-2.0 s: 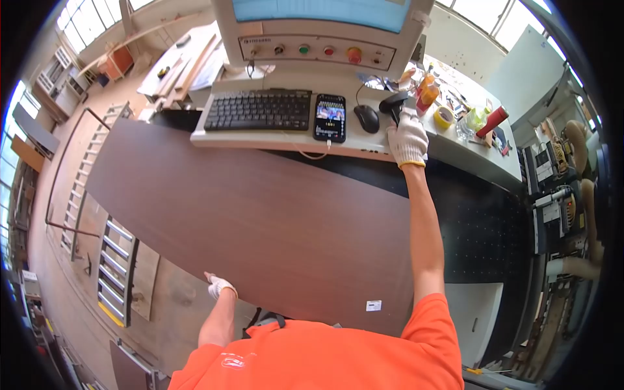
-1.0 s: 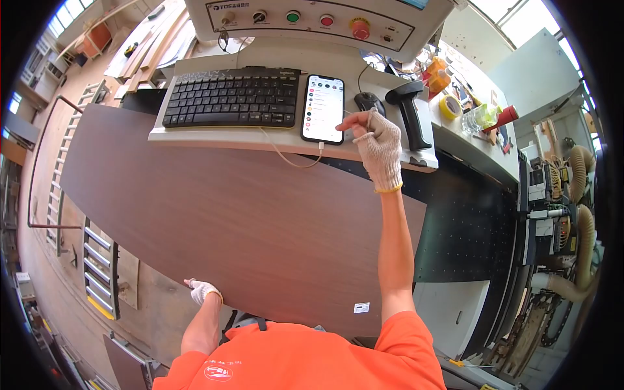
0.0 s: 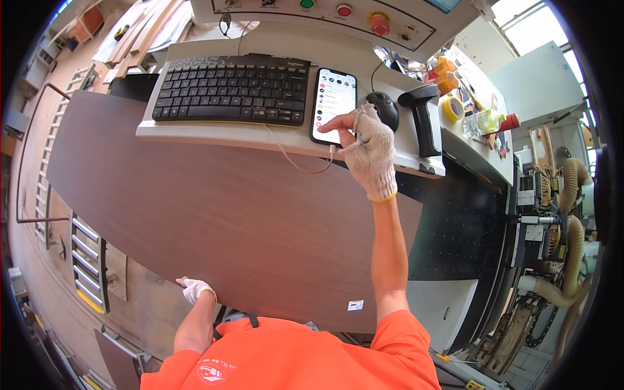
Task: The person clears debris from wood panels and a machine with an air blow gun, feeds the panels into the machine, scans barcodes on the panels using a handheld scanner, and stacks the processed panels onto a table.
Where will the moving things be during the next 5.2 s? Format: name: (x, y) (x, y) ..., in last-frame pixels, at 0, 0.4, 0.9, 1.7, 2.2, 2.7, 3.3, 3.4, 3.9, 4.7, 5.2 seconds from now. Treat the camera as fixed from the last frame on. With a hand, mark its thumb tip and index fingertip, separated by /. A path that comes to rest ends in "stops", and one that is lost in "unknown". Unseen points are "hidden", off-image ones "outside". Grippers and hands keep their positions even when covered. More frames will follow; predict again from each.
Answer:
large brown wood panel: (239, 214) (235, 217) (233, 212) (260, 241) (278, 246) (307, 249) (314, 268) (307, 276) (303, 278) (262, 258) (236, 236)
yellow air blow gun with long nozzle: (445, 358) (445, 358) (445, 358) (445, 358) (445, 358) (445, 358) (445, 359) (447, 359) (421, 351) (425, 328) (462, 336)
left hand: (178, 278)/(191, 287) (178, 277)/(194, 286) (182, 275)/(187, 281) (177, 275)/(168, 269) (273, 318)/(267, 305) (306, 316)/(301, 308) (313, 325)/(314, 320) (311, 328)/(312, 323) (311, 334)/(310, 330) (314, 337)/(314, 335) (301, 334)/(314, 337)
right hand: (345, 136)/(331, 130) (376, 142)/(365, 139) (375, 313)/(384, 318) (362, 319)/(366, 319) (372, 341)/(366, 341) (408, 354)/(397, 358) (447, 355)/(438, 356) (449, 355)/(442, 357) (417, 347)/(412, 353) (419, 323)/(418, 329) (461, 329)/(455, 335)

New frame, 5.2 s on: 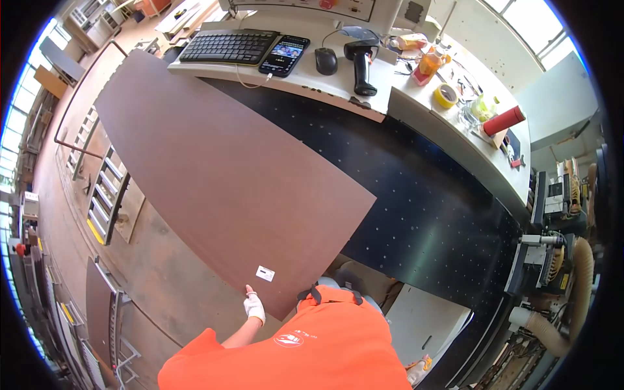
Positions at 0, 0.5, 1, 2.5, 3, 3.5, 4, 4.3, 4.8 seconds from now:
large brown wood panel: (219, 171) (221, 162) (220, 160) hidden (219, 161) (217, 164) (247, 182) (255, 185) (254, 185)
yellow air blow gun with long nozzle: (426, 363) (400, 322) (392, 318) (437, 351) (397, 328) (398, 331) (443, 353) (455, 367) (477, 340)
left hand: (245, 284)/(260, 297) (251, 234)/(235, 221) (258, 220)/(248, 202) unknown
right hand: (428, 355)/(419, 360) (389, 327)/(389, 332) (382, 324)/(383, 332) (431, 349)/(424, 351) (389, 330)/(388, 336) (387, 332)/(387, 338) (439, 348)/(429, 357) (451, 361)/(442, 371) (473, 335)/(469, 349)

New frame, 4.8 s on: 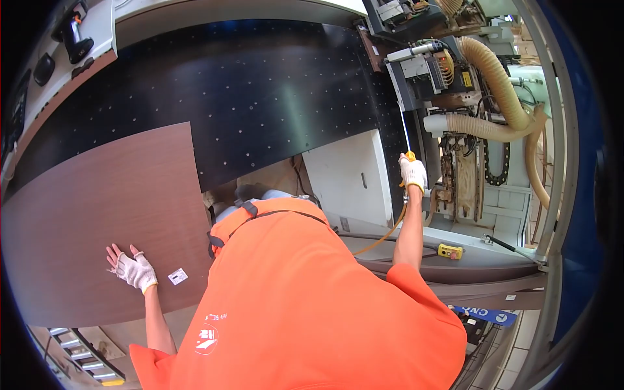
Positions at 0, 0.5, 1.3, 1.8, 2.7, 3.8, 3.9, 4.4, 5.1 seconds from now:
large brown wood panel: (97, 224) (99, 224) (69, 247) (68, 250) (82, 221) (115, 183) (113, 182) (85, 222) (67, 240)
yellow air blow gun with long nozzle: (409, 156) (435, 174) (380, 158) (330, 183) (378, 88) (391, 103) (395, 109) (375, 125) (315, 128)
left hand: (130, 247)/(112, 244) (131, 249)/(114, 246) (131, 250)/(110, 248) (132, 249)/(111, 247) (145, 227)/(128, 236) (212, 194)/(195, 202) (208, 190)/(190, 198) (185, 176)/(165, 171) (172, 132)/(155, 124)
right hand: (401, 154)/(408, 167) (427, 171)/(430, 183) (374, 152)/(374, 167) (324, 187)/(333, 194) (374, 87)/(377, 99) (387, 100)/(394, 111) (390, 108)/(396, 119) (368, 125)/(372, 139) (305, 130)/(313, 143)

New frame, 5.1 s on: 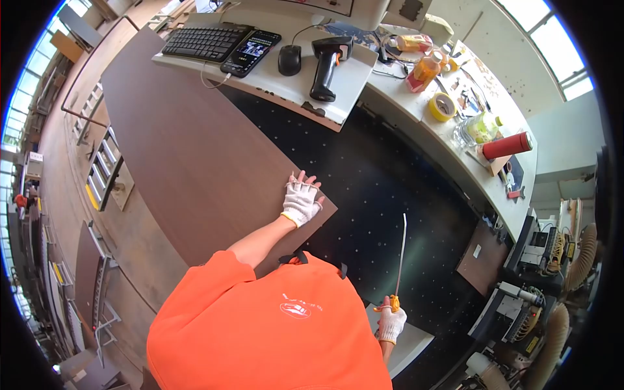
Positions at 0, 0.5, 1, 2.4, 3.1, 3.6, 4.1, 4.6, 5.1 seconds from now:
large brown wood panel: (195, 156) (204, 156) (198, 158) (209, 158) (191, 163) (189, 166) (203, 167) (232, 176) (238, 198)
yellow air blow gun with long nozzle: (394, 302) (376, 302) (377, 308) (479, 314) (463, 320) (448, 331) (442, 346) (470, 347) (499, 301)
left hand: (322, 201)/(319, 183) (332, 216)/(334, 193) (329, 222)/(329, 203) (327, 233)/(332, 215) (324, 230)/(327, 211) (324, 229)/(327, 211) (326, 227)/(329, 214) (336, 228)/(337, 212) (354, 276)/(356, 259)
right hand: (388, 296)/(383, 308) (368, 298)/(368, 306) (370, 305)/(368, 315) (475, 307)/(470, 315) (458, 314)/(453, 325) (444, 325)/(438, 337) (438, 342)/(431, 353) (469, 343)/(462, 351) (495, 302)/(493, 304)

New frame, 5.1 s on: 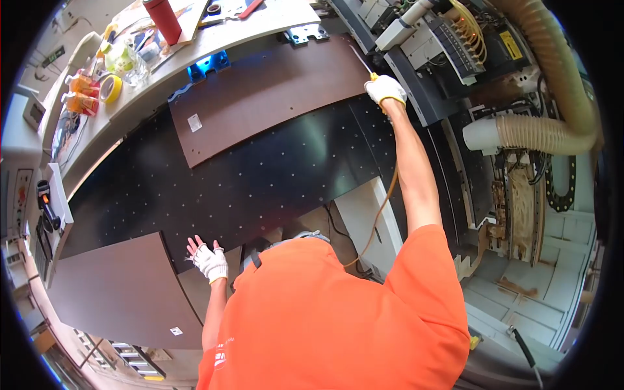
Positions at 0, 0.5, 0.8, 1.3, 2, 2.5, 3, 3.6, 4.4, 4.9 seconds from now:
yellow air blow gun with long nozzle: (374, 77) (418, 150) (406, 196) (342, 227) (391, 151) (413, 183) (375, 212) (399, 199) (429, 282) (414, 291)
small brown drilled wood panel: (265, 93) (265, 93) (265, 93) (265, 93) (265, 93) (265, 93) (265, 93) (265, 93) (254, 101) (250, 111)
right hand: (369, 84)/(377, 87) (414, 154)/(425, 161) (397, 201)/(405, 215) (335, 234)/(344, 238) (381, 154)/(390, 162) (400, 183)/(409, 191) (367, 215)/(374, 228) (392, 201)/(399, 213) (437, 271)/(437, 271) (407, 266)/(396, 272)

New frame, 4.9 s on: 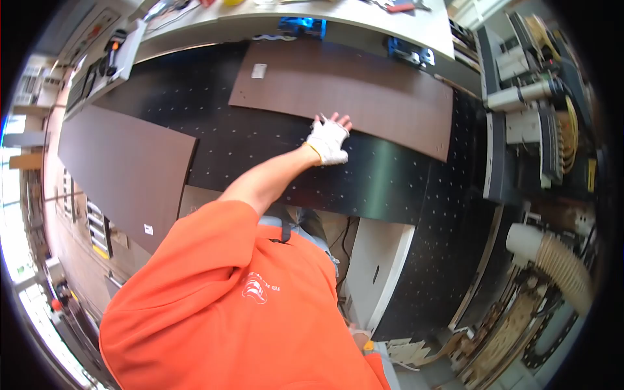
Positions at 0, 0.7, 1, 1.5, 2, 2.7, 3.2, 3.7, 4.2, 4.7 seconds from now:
large brown wood panel: (117, 168) (117, 168) (117, 168) (117, 168) (94, 159) (129, 128) (152, 134) (207, 120) (246, 100) (218, 115)
small brown drilled wood panel: (346, 93) (334, 187) (327, 191) (221, 204) (133, 178) (125, 165) (165, 170) (214, 156) (261, 124) (263, 125)
left hand: (344, 155)/(348, 123) (270, 190)/(282, 201) (254, 189)/(271, 199) (167, 226)/(182, 232) (137, 242)/(152, 242) (182, 220)/(201, 214) (123, 193)/(137, 185) (149, 181)/(164, 177) (188, 152)/(173, 158) (195, 150)/(179, 155)
right hand: (379, 319)/(366, 317) (401, 255)/(388, 245) (394, 259)/(381, 255) (329, 251)/(323, 263) (168, 220)/(176, 232) (207, 184)/(211, 160) (298, 198)/(314, 185) (332, 199)/(351, 185) (405, 181)/(419, 179) (353, 170)/(370, 174)

